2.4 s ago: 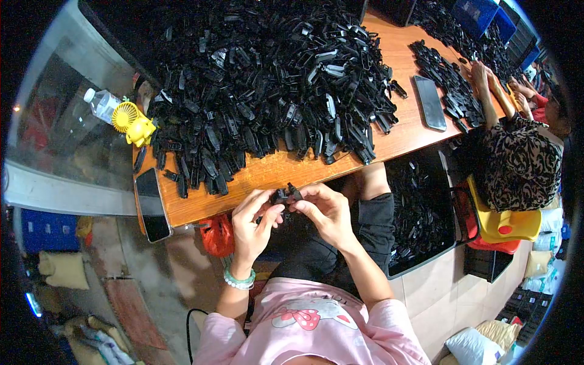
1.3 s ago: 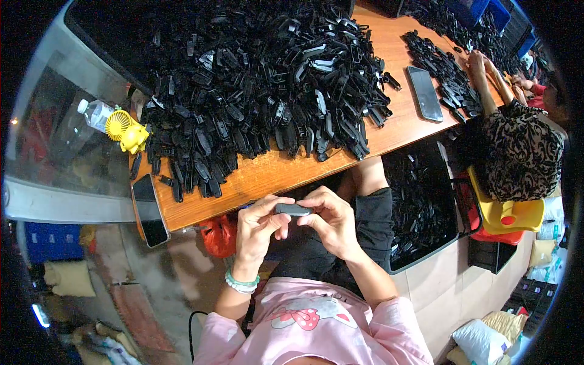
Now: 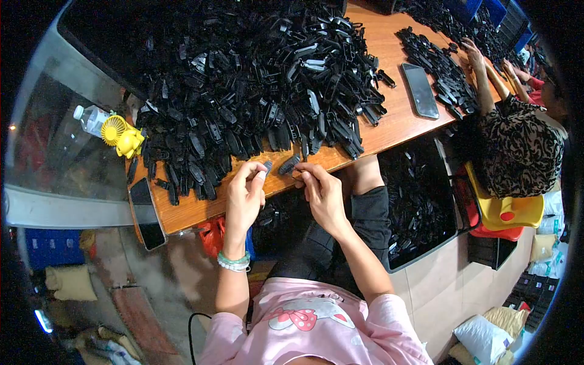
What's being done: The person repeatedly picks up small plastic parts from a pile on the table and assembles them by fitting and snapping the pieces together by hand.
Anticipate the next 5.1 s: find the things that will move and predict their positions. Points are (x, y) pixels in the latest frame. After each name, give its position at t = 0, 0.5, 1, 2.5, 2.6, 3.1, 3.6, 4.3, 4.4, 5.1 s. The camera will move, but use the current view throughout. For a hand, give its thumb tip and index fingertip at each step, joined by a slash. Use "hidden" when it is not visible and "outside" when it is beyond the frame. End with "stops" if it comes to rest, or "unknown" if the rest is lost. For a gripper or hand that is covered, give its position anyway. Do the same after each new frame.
black plastic clip cover: (266, 167) (277, 194) (282, 205) hidden hidden hidden hidden hidden hidden hidden
black plastic clip frame: (297, 170) (295, 195) (291, 206) hidden hidden hidden hidden hidden hidden hidden
black plastic clip cover: (288, 164) (291, 169) (291, 169) (256, 177) (253, 186) (274, 205) (278, 212) (302, 219) (304, 221) hidden
black plastic clip frame: hidden hidden hidden (292, 160) (282, 174) (286, 201) (288, 212) hidden hidden hidden
left hand: (263, 171)/(265, 168) (276, 200)/(276, 185) (284, 211)/(278, 195) (258, 182)/(252, 173) (259, 193)/(254, 177) (282, 212)/(275, 199) (281, 217)/(273, 203) (297, 224)/(301, 206) (298, 225)/(302, 208) (296, 157)/(285, 155)
right hand: (300, 174)/(299, 165) (296, 195)/(287, 176) (293, 214)/(286, 191) (297, 168)/(287, 156) (287, 176)/(281, 165) (290, 209)/(283, 183) (294, 219)/(284, 197) (302, 226)/(305, 207) (303, 224)/(307, 208) (344, 132)/(349, 124)

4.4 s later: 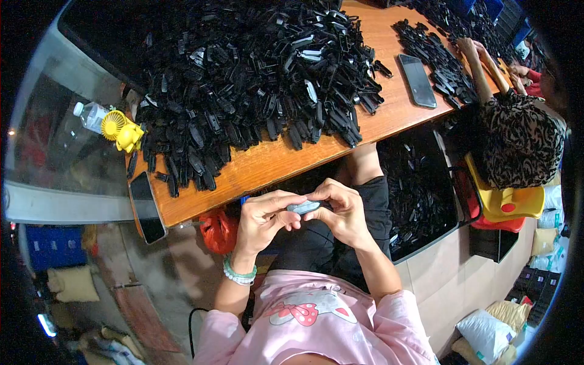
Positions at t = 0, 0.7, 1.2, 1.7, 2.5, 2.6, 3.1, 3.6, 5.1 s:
black plastic clip cover: hidden (283, 135) (302, 168) (298, 186) (293, 192) (297, 187) (305, 188) (313, 183) (313, 183)
black plastic clip frame: hidden (348, 126) (316, 163) (308, 179) (303, 192) (306, 188) hidden hidden hidden
left hand: (298, 211)/(302, 194) (295, 146)/(284, 143) (298, 177)/(289, 155) (299, 192)/(292, 171) (297, 199)/(290, 182) (301, 197)/(293, 182) (301, 191)/(305, 177) (292, 174)/(307, 172) (304, 180)/(307, 172)
right hand: (303, 212)/(306, 195) (342, 120)/(346, 112) (319, 158)/(318, 149) (309, 186)/(308, 156) (308, 202)/(300, 178) (309, 199)/(300, 174) (308, 194)/(315, 181) (307, 189)/(315, 169) (318, 190)/(314, 175)

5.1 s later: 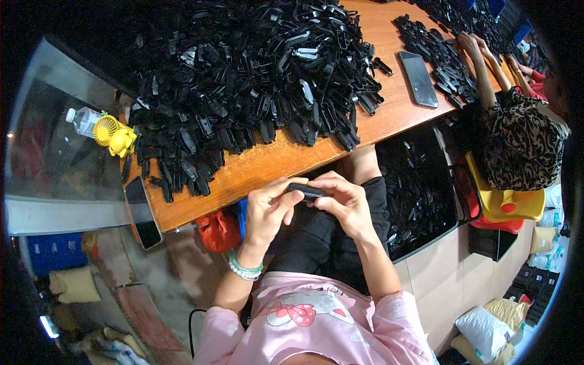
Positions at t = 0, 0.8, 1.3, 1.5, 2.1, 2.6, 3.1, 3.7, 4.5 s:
black plastic clip cover: (267, 130) (265, 140) (250, 166) (249, 173) (243, 190) (261, 201) (276, 200) hidden hidden
black plastic clip frame: hidden (331, 130) (290, 156) (275, 170) (284, 166) (274, 198) hidden hidden hidden
black plastic clip cover: hidden hidden (258, 147) (257, 154) (264, 152) (264, 152) (264, 152) (265, 150) (271, 199)
black plastic clip frame: hidden hidden (271, 140) (271, 140) (271, 140) (271, 140) (271, 140) (276, 144) (294, 189)
left hand: (298, 188)/(302, 178) (265, 145)/(256, 151) (251, 165)/(243, 160) (245, 168)/(242, 164) (248, 194)/(242, 181) (265, 208)/(255, 192) (275, 202)/(270, 184) (266, 158)/(266, 145) (271, 208)/(268, 188)
right hand: (314, 198)/(309, 182) (327, 124)/(332, 121) (282, 164)/(291, 144) (269, 177)/(271, 158) (272, 174)/(274, 156) (278, 207)/(269, 185) (282, 212)/(278, 181) (287, 163)/(278, 147) (284, 198)/(284, 174)

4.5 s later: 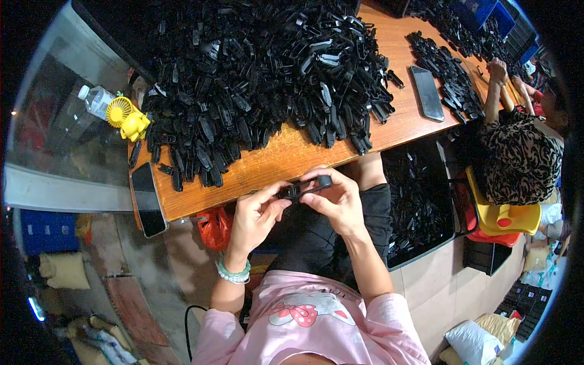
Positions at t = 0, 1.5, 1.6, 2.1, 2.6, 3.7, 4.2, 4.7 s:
black plastic clip cover: (288, 193) (299, 194) (302, 191) hidden hidden hidden hidden hidden
black plastic clip frame: hidden hidden hidden (332, 116) (271, 169) (310, 155) (307, 200) (302, 202)
black plastic clip cover: hidden hidden hidden hidden hidden (268, 165) (292, 198) (295, 202)
left hand: (286, 202)/(285, 183) (289, 194)/(296, 183) (288, 189)/(295, 181) (259, 59)/(252, 47) (277, 76)/(264, 67) (268, 160)/(261, 150) (293, 204)/(290, 184) (297, 206)/(292, 192)
right hand: (302, 192)/(304, 169) (302, 196)/(307, 188) (302, 196)/(305, 189) (334, 117)/(339, 117) (276, 171)/(278, 162) (312, 161)/(307, 140) (306, 211)/(302, 184) (308, 213)/(301, 185)

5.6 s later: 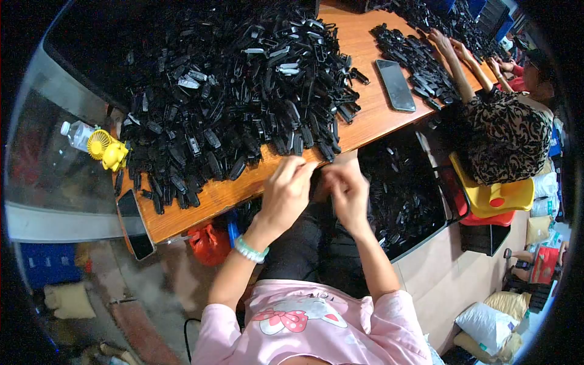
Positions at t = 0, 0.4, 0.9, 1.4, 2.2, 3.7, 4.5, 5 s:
black plastic clip cover: hidden hidden (303, 165) (292, 197) (285, 209) hidden hidden hidden
black plastic clip frame: hidden (334, 132) (322, 156) (306, 187) (295, 208) hidden hidden hidden
black plastic clip cover: (237, 168) (237, 168) (237, 168) (237, 168) (237, 168) (241, 166) (278, 202) (277, 215)
black plastic clip frame: hidden hidden (336, 141) (336, 141) (336, 141) (336, 141) (297, 199) (288, 217)
left hand: (307, 171)/(313, 162) (318, 165)/(326, 154) (293, 173)/(292, 166) (294, 210)/(294, 194) (285, 215)/(277, 199) (246, 169)/(237, 163) (279, 213)/(269, 196) (277, 221)/(267, 207)
right hand: (324, 177)/(323, 166) (336, 128)/(341, 129) (365, 145)/(363, 135) (303, 194)/(296, 176) (298, 213)/(290, 193) (323, 168)/(325, 160) (300, 205)/(292, 182) (294, 224)/(284, 204)

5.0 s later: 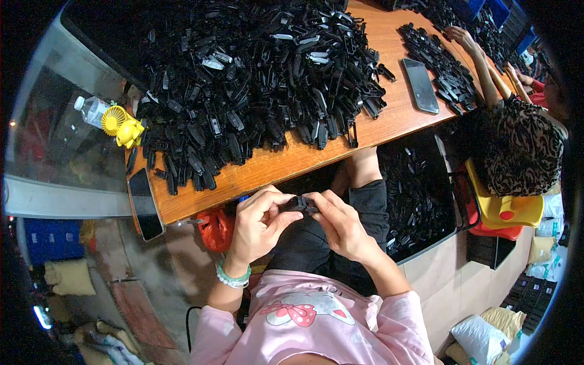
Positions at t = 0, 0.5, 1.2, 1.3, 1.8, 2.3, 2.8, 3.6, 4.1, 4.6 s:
black plastic clip frame: (352, 135) (352, 135) (353, 135) (357, 139) (316, 178) (297, 202) hidden hidden hidden hidden
black plastic clip cover: hidden hidden hidden hidden (286, 184) (287, 202) (300, 199) hidden hidden hidden
black plastic clip cover: hidden hidden hidden hidden hidden hidden hidden hidden (268, 170) (303, 189)
black plastic clip frame: hidden hidden hidden hidden hidden hidden hidden (351, 133) (338, 144) (320, 180)
left hand: (297, 210)/(289, 195) (304, 215)/(304, 196) (235, 145)/(225, 145) (231, 147)/(224, 146) (283, 192)/(287, 174) (289, 208)/(283, 192) (290, 200)/(296, 187) (276, 131)/(268, 130) (264, 169)/(272, 154) (305, 194)/(308, 178)
right hand: (314, 215)/(307, 193) (307, 218)/(309, 191) (349, 137)/(357, 133) (352, 134)/(361, 131) (327, 176)/(316, 159) (305, 213)/(297, 188) (299, 207)/(300, 188) (346, 126)/(351, 125) (338, 152)/(345, 133) (316, 182)/(310, 165)

